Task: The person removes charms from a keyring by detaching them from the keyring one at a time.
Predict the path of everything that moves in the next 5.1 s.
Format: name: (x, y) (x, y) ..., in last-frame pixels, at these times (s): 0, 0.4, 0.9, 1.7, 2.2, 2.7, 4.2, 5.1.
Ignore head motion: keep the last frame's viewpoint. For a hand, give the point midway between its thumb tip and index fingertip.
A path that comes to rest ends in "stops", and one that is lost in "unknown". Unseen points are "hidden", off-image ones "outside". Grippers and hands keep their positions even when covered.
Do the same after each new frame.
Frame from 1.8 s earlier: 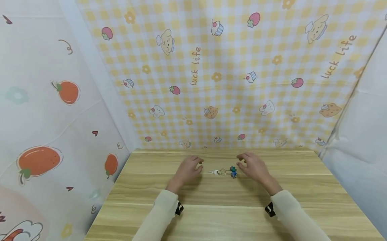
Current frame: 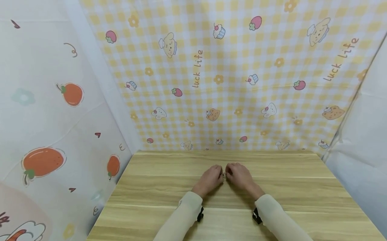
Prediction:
left hand: (219, 177) (219, 173) stops
right hand: (225, 174) (224, 172) (224, 168) (221, 165) (221, 167) (223, 164) (224, 171) (222, 174)

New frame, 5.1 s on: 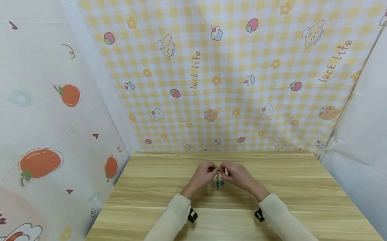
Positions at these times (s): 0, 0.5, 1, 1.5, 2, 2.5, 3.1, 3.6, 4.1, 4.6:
blue charm with small ring: (222, 183) (220, 179) (221, 178) (220, 178) (219, 177) (218, 176) (220, 176) stops

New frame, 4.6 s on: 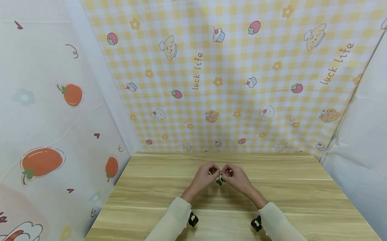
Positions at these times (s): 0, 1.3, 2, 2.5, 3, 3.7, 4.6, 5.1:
right hand: (220, 176) (220, 175) (219, 177) (219, 177) (220, 174) (220, 177) (223, 175) (229, 172)

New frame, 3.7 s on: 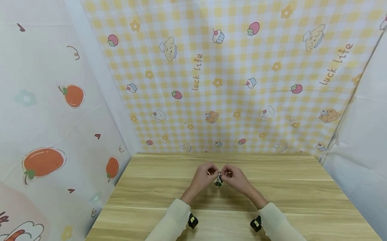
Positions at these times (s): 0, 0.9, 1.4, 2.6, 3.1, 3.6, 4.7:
keyring with key and green charm: (218, 179) (216, 178) (215, 178) (210, 176) stops
blue charm with small ring: (221, 179) (223, 176) (227, 175) (243, 170) (251, 171) (255, 172) (260, 172)
left hand: (217, 174) (214, 172) (213, 172) (209, 170) stops
right hand: (220, 177) (223, 175) (229, 172) (246, 166) (253, 165) (262, 167) (273, 172)

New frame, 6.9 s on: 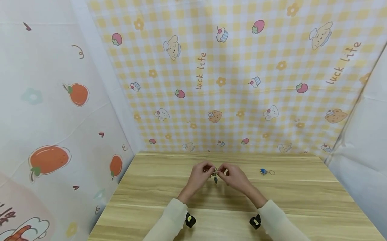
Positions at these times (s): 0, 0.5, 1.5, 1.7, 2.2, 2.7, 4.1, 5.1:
keyring with key and green charm: (215, 175) (216, 176) (214, 177) (215, 177) (219, 177) (220, 177) (219, 179) (223, 180)
left hand: (214, 170) (215, 170) (213, 170) (213, 170) (217, 172) (218, 174) (218, 174) (222, 175)

